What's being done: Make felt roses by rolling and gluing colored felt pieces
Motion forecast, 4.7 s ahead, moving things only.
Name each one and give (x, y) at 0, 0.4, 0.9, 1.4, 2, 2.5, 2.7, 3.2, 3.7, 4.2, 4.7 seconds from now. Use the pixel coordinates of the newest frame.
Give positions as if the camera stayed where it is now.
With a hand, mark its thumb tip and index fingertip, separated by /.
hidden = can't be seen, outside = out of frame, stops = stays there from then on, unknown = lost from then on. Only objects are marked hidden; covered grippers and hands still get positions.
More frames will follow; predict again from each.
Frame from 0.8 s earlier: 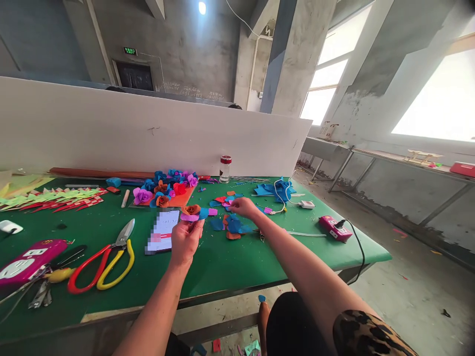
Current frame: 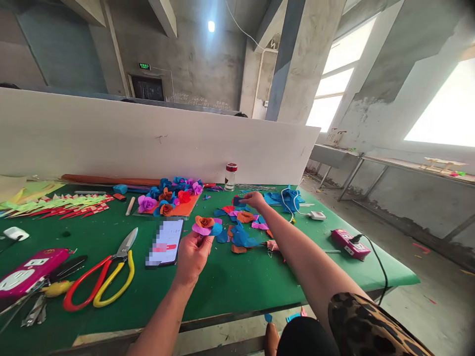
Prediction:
orange, purple and blue felt rose: (204, 225) (212, 218) (224, 225) (229, 237) (225, 234) (230, 239) (231, 239) (230, 239) (220, 234) (216, 233) (228, 236)
blue felt petal piece: (238, 202) (245, 218) (247, 238) (252, 258) (244, 266) (238, 284) (237, 283) (238, 282) (228, 277) (227, 272) (235, 278)
left hand: (217, 233)/(209, 247) (226, 225)/(222, 226) (252, 237)/(242, 235) (254, 259)/(242, 258) (245, 261)/(232, 258) (244, 273)/(235, 272) (246, 273)/(233, 270) (247, 272)/(235, 269) (234, 263)/(224, 261) (231, 259)/(223, 259) (243, 266)/(232, 263)
right hand: (240, 200)/(243, 199) (244, 214)/(250, 212) (251, 237)/(254, 236) (256, 255)/(257, 257) (262, 265)/(258, 266) (269, 280)/(267, 281) (274, 280)/(274, 285) (253, 293)/(252, 288) (240, 219)/(239, 219) (249, 208)/(251, 209) (252, 242)/(254, 249)

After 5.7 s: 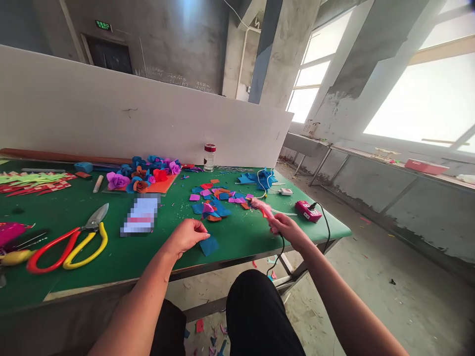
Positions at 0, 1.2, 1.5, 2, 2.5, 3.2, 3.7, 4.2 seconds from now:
pink hot glue gun: (264, 210) (232, 231) (232, 229) (232, 229) (232, 230) (233, 228) stops
right hand: (265, 218)/(271, 225) (240, 237)/(236, 240) (239, 236)/(237, 236) (240, 236)/(238, 237) (238, 236)/(237, 238) (240, 234)/(239, 236) stops

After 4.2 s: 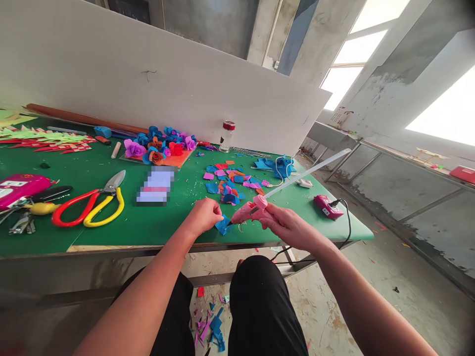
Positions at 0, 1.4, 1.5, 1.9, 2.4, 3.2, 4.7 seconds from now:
orange, purple and blue felt rose: (230, 195) (229, 195) (230, 195) (230, 195) (230, 195) (231, 196) (221, 183)
pink hot glue gun: (253, 210) (254, 209) (255, 209) (254, 209) (255, 208) (253, 211) (281, 206)
left hand: (219, 219)/(219, 221) (220, 219)/(220, 221) (220, 219)/(220, 221) (220, 219)/(220, 221) (220, 219)/(221, 221) (220, 219)/(220, 221) (227, 209)/(219, 209)
right hand: (261, 217)/(256, 219) (260, 215)/(257, 220) (261, 215)/(259, 220) (260, 217)/(259, 221) (261, 215)/(258, 219) (259, 217)/(256, 220) (242, 206)/(238, 210)

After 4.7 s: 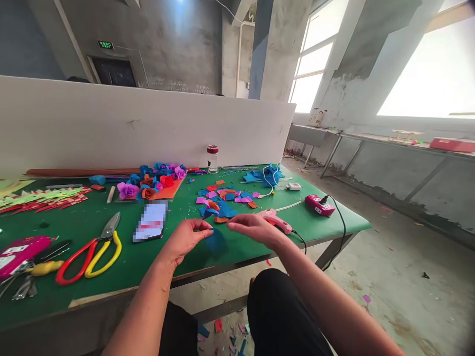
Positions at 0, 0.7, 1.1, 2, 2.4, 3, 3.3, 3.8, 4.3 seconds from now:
orange, purple and blue felt rose: (210, 208) (200, 193) (197, 182) (205, 196) (204, 198) (204, 197) (206, 197) (212, 196) (214, 197)
blue felt petal piece: (215, 241) (212, 194) (219, 206) (226, 196) (222, 195) (219, 197) (220, 196) (225, 197) (225, 192)
left hand: (219, 231)/(212, 233) (203, 209)/(200, 211) (199, 197)/(198, 200) (215, 208)/(211, 210) (214, 207)/(210, 209) (217, 209)/(210, 209) (218, 210)/(212, 210) (222, 211)/(216, 210) (222, 211)/(217, 210)
right hand: (233, 225)/(231, 229) (217, 192)/(217, 195) (223, 205)/(223, 210) (229, 195)/(230, 201) (226, 195)/(227, 201) (225, 197)/(223, 203) (225, 197)/(221, 204) (228, 196)/(225, 203) (228, 193)/(225, 201)

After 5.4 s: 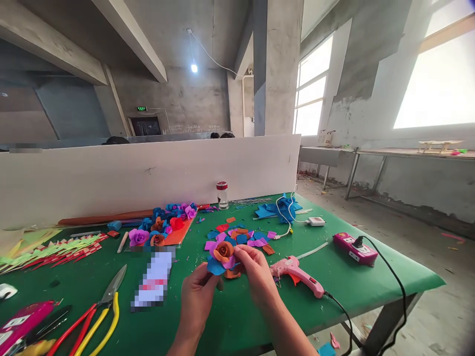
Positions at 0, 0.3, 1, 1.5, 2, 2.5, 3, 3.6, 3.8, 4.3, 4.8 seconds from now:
blue felt petal piece: (232, 243) (232, 243) (233, 244) (232, 245) (225, 259) (223, 256) (223, 252) (220, 256) stops
left hand: (224, 267)/(221, 282) (223, 268)/(219, 285) (224, 269)/(222, 283) (227, 265)/(225, 273) (231, 271)/(226, 268) (233, 269)/(230, 270) (219, 261)/(219, 260) (218, 261)/(216, 258) (217, 261)/(215, 257) (218, 260)/(216, 258) (220, 262)/(217, 263)
right hand: (233, 247)/(231, 260) (233, 247)/(234, 265) (236, 247)/(233, 265) (237, 245)/(231, 265) (229, 258)/(228, 252) (222, 261)/(224, 258) (222, 259)/(224, 258) (219, 263)/(222, 264) (219, 264)/(223, 264) (218, 265)/(225, 265) (219, 265)/(224, 267)

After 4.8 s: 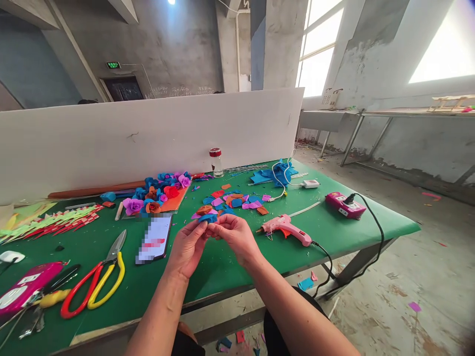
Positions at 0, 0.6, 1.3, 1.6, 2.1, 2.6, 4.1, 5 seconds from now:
pink hot glue gun: (284, 226) (284, 226) (284, 226) (284, 226) (284, 226) (284, 226) (298, 207) (262, 213)
right hand: (208, 224)/(214, 227) (246, 203)/(244, 200) (236, 219)/(231, 219) (218, 221)/(214, 216) (218, 223)/(213, 219) (261, 216)/(257, 210) (301, 213)/(290, 215) unknown

